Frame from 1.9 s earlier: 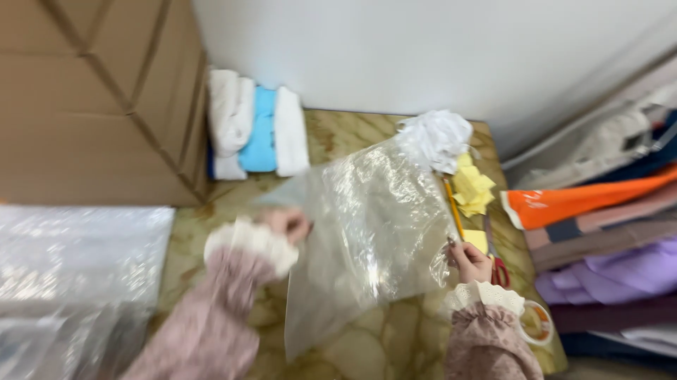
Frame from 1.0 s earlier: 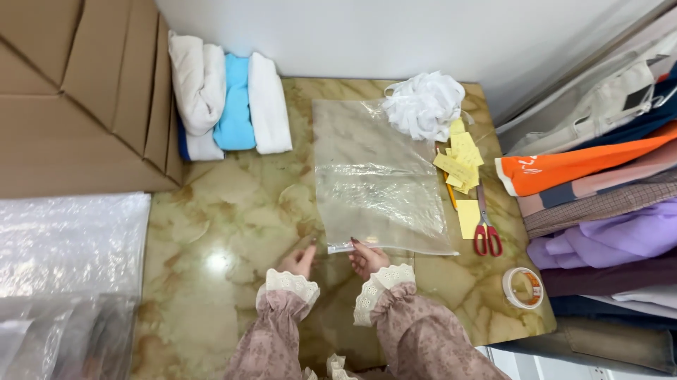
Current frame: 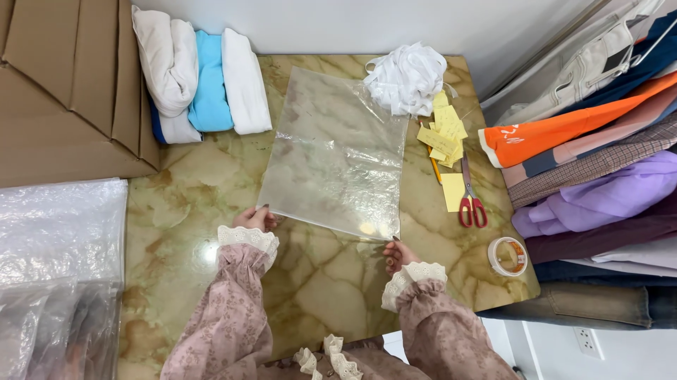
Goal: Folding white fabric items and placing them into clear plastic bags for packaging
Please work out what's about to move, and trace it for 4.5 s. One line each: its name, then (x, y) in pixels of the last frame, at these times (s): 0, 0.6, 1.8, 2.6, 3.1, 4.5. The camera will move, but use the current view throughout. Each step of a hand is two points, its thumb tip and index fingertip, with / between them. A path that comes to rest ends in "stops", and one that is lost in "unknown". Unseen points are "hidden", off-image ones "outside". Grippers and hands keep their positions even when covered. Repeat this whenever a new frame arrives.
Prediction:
clear plastic zip bag: (336, 154) (333, 159) (330, 160) (328, 161) (328, 162) (336, 169)
left hand: (268, 206)/(272, 216) (270, 212)/(276, 221) (346, 240)/(350, 239) (343, 239)/(344, 242) (359, 242)/(359, 256) (306, 241)/(307, 249)
right hand: (394, 240)/(388, 246) (389, 239)/(384, 247) (380, 239)/(376, 247) (376, 244)/(374, 251) (374, 243)/(373, 254) (395, 248)/(397, 254)

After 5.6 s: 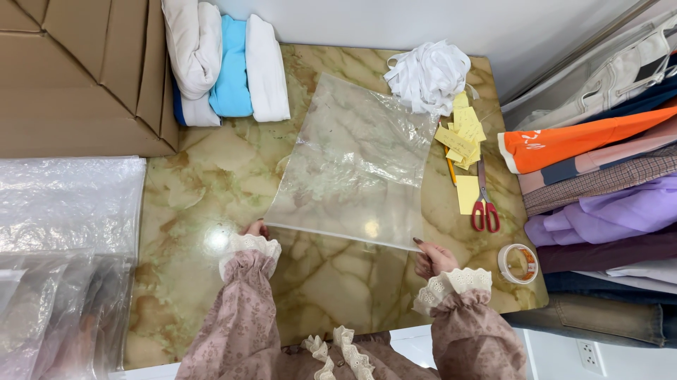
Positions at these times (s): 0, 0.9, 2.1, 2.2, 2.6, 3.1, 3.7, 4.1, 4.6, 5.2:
clear plastic zip bag: (355, 164) (353, 167) (355, 161) (357, 164) (366, 169) (359, 163) (351, 149) (352, 145) (349, 145) (351, 156)
folded white fabric item: (195, 45) (195, 45) (195, 45) (195, 45) (195, 45) (195, 45) (191, 25) (198, 26) (201, 25) (252, 221)
left hand: (265, 224)/(269, 231) (312, 246)/(306, 236) (306, 231)/(310, 244) (303, 227)/(307, 242) (298, 193)/(295, 213) (263, 155)/(243, 128) (213, 55)/(172, 28) (193, 40)/(179, 27) (198, 45)/(189, 35) (253, 239)/(241, 220)
right hand: (417, 241)/(422, 254) (407, 243)/(414, 265) (337, 234)/(349, 236) (346, 222)/(358, 228) (372, 199)/(380, 211) (351, 182)/(358, 194) (337, 177)/(343, 191) (335, 179)/(344, 191) (334, 176)/(340, 189) (329, 188)/(337, 195)

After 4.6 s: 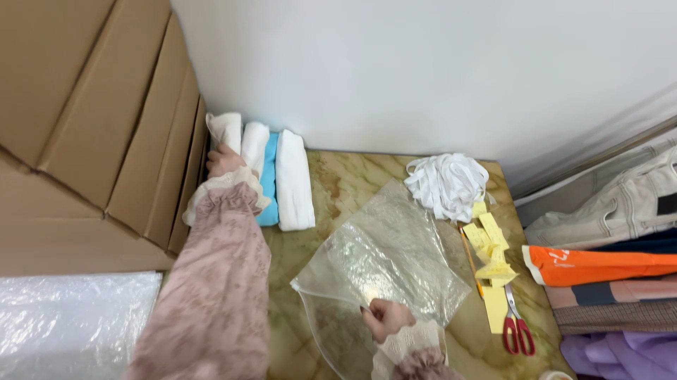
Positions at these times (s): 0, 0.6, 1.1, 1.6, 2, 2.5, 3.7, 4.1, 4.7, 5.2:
clear plastic zip bag: (381, 272) (383, 285) (386, 299) (372, 327) (362, 350) (361, 347) (332, 378) outside outside outside
folded white fabric item: (237, 148) outside (341, 368) (365, 311) (393, 293) (402, 284) stops
left hand: (232, 164)/(224, 156) outside/(268, 378) (355, 375)/(332, 358) (375, 325)/(353, 316) (403, 303)/(379, 291) (390, 323)/(392, 312) (239, 331)/(235, 330) (236, 328)/(234, 328) (240, 322)/(238, 328) (246, 339)/(243, 344)
right hand: (364, 307)/(372, 325) (360, 322)/(368, 329) (357, 345)/(363, 352) outside outside outside (234, 319)/(238, 307) (230, 319)/(236, 318) (228, 319)/(238, 319) (223, 319)/(235, 320)

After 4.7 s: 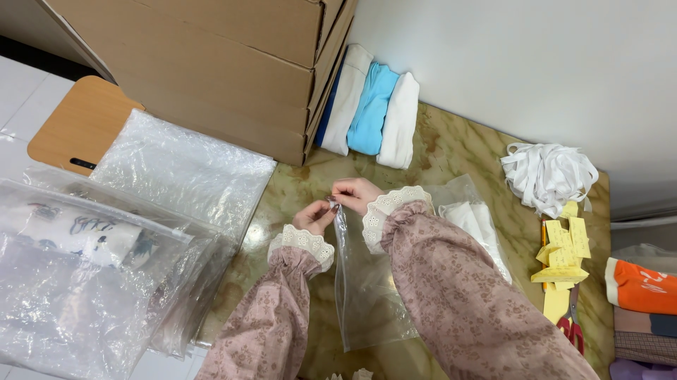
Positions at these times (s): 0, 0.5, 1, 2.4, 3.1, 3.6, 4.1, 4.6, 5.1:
clear plastic zip bag: (383, 272) (379, 274) (380, 273) (385, 238) (371, 255) (362, 259) (360, 258) (426, 240) (443, 232)
folded white fabric item: (476, 232) (476, 232) (476, 232) (476, 232) (476, 232) (476, 232) (476, 232) (434, 242) (427, 237)
left hand: (337, 208)/(335, 211) (338, 223)/(335, 226) (337, 216)/(336, 220) (339, 299)/(338, 296) (328, 300)/(318, 326) (312, 301)/(312, 314) (317, 285)/(318, 297) (435, 263)/(425, 273) (489, 297)/(484, 290)
right hand: (333, 199)/(340, 203) (330, 197)/(336, 202) (329, 204)/(333, 208) (397, 164)/(399, 151) (403, 274)/(414, 249) (369, 254)/(382, 229) (369, 259)/(379, 232) (462, 278)/(439, 257) (491, 295)/(497, 290)

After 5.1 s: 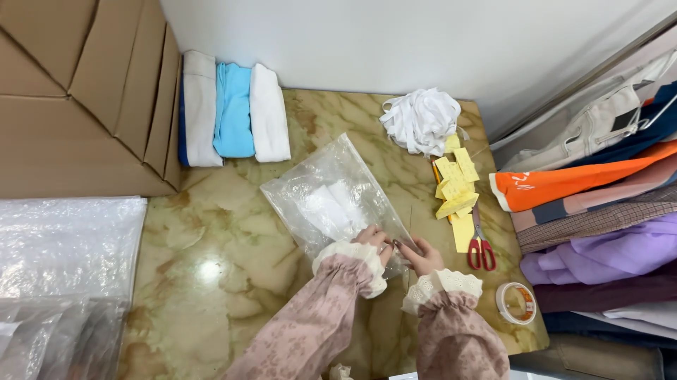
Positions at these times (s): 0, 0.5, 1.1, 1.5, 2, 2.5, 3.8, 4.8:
clear plastic zip bag: (338, 206) (333, 216) (324, 216) (320, 238) (271, 278) outside outside outside
folded white fabric item: (338, 214) (340, 223) (336, 224) (318, 247) (244, 294) outside outside outside
left hand: (391, 250)/(386, 245) (352, 298)/(342, 261) (332, 263)/(299, 263) (312, 282)/(301, 278) (251, 316)/(249, 328) outside outside outside
right hand: (397, 247)/(404, 240) (391, 240)/(399, 235) (360, 226)/(367, 225) (353, 251)/(357, 247) (320, 272)/(318, 268) outside outside outside

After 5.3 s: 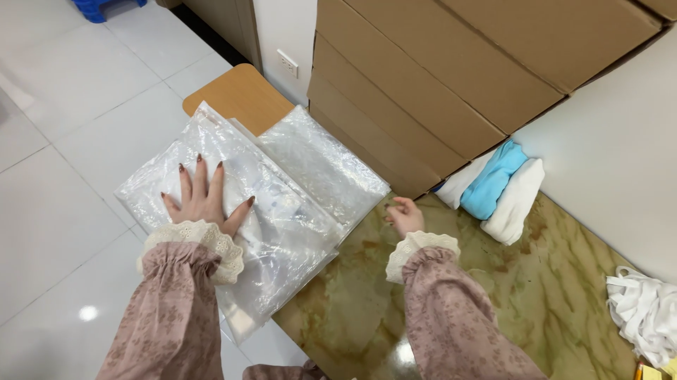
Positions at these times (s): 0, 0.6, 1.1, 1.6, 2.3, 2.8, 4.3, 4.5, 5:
clear plastic bag: (323, 164) (323, 164) (323, 164) (323, 164) (321, 169) (320, 167) (421, 261) (439, 291) (458, 317)
left hand: (250, 204)/(222, 167) (263, 210)/(229, 179) (284, 219)/(250, 186) (284, 219)/(252, 185) (284, 219)/(251, 186) (286, 216)/(252, 184) (283, 221)/(254, 185) (286, 221)/(256, 184) (283, 252)/(252, 213)
right hand: (386, 209)/(393, 200) (374, 206)/(390, 197) (372, 207)/(389, 196) (374, 205)/(390, 197) (376, 201)/(384, 200) (376, 200)/(382, 195) (501, 287)/(499, 289) (521, 323)/(519, 327) (530, 361)/(526, 378)

